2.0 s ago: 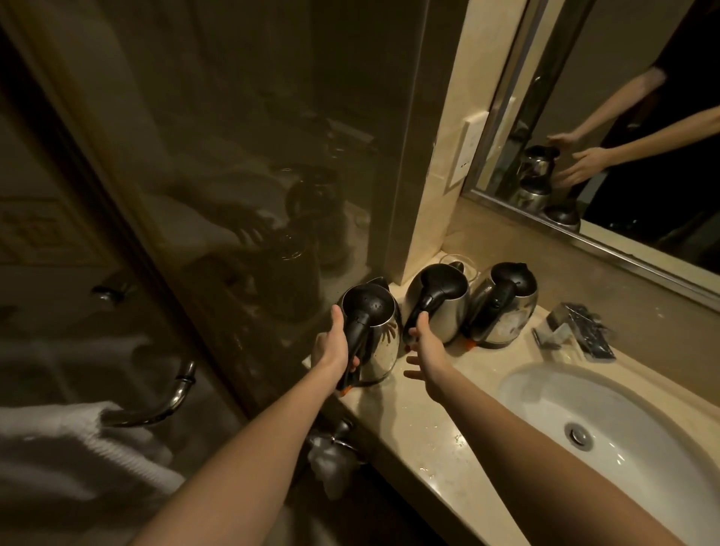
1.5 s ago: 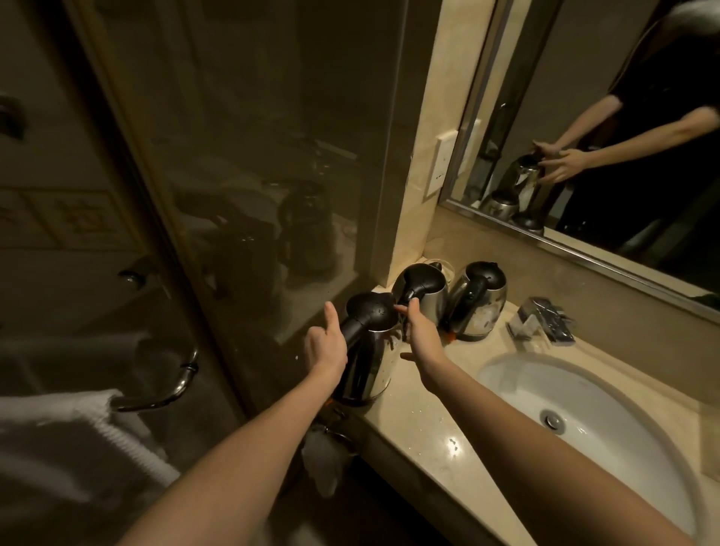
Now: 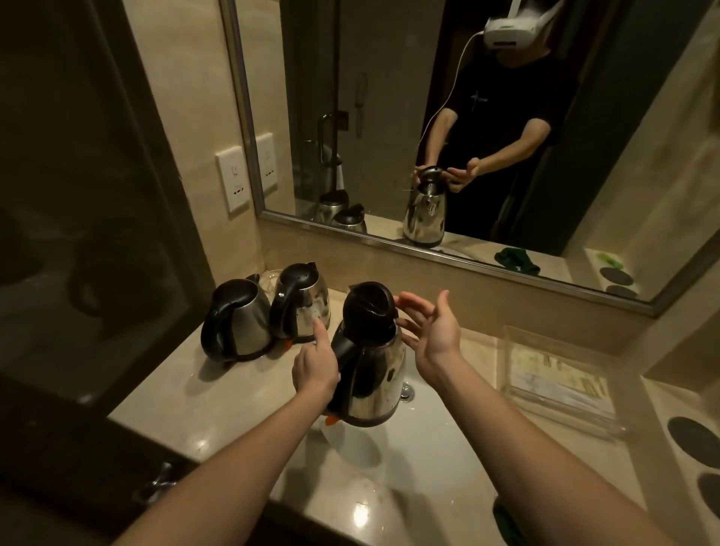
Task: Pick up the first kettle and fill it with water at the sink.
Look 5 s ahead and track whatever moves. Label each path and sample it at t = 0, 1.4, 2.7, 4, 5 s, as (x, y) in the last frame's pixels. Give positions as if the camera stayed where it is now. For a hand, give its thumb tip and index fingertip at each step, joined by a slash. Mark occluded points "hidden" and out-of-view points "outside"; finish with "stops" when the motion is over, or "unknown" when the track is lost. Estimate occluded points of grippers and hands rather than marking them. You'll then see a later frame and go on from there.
left hand: (316, 318)/(334, 356) (327, 332)/(340, 358) (330, 325)/(340, 346) (331, 321)/(343, 352) (332, 319)/(344, 351)
right hand: (443, 292)/(396, 299) (395, 287)/(381, 301) (397, 295)/(383, 309) (396, 303)/(380, 319) (396, 302)/(381, 318)

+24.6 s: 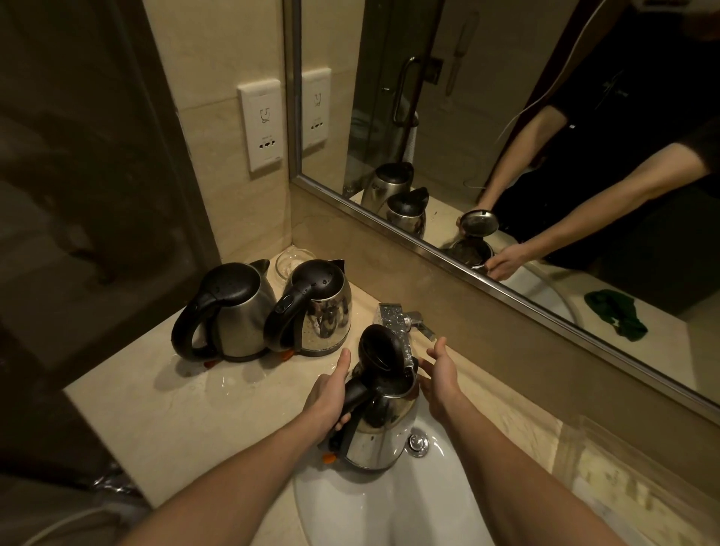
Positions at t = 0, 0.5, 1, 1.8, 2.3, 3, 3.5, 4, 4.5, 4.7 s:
steel electric kettle with black lid and handle: (379, 414) (380, 414) (379, 413) (380, 421) (383, 439) (369, 479) (320, 495) (209, 486) (124, 423) (116, 406)
left hand: (346, 349)/(357, 386) (346, 346)/(359, 389) (347, 347)/(356, 393) (348, 351)/(360, 387) (349, 364)/(360, 384) (336, 378)/(348, 422) (264, 397)/(276, 448) (102, 409)/(158, 449) (14, 370)/(46, 422) (14, 354)/(43, 404)
right hand: (439, 338)/(423, 350) (440, 334)/(430, 343) (442, 333)/(428, 341) (444, 336)/(423, 342) (437, 344)/(433, 356) (387, 355)/(416, 325) (360, 382)/(400, 359) (268, 361)/(269, 361) (179, 315)/(183, 328) (174, 305)/(178, 319)

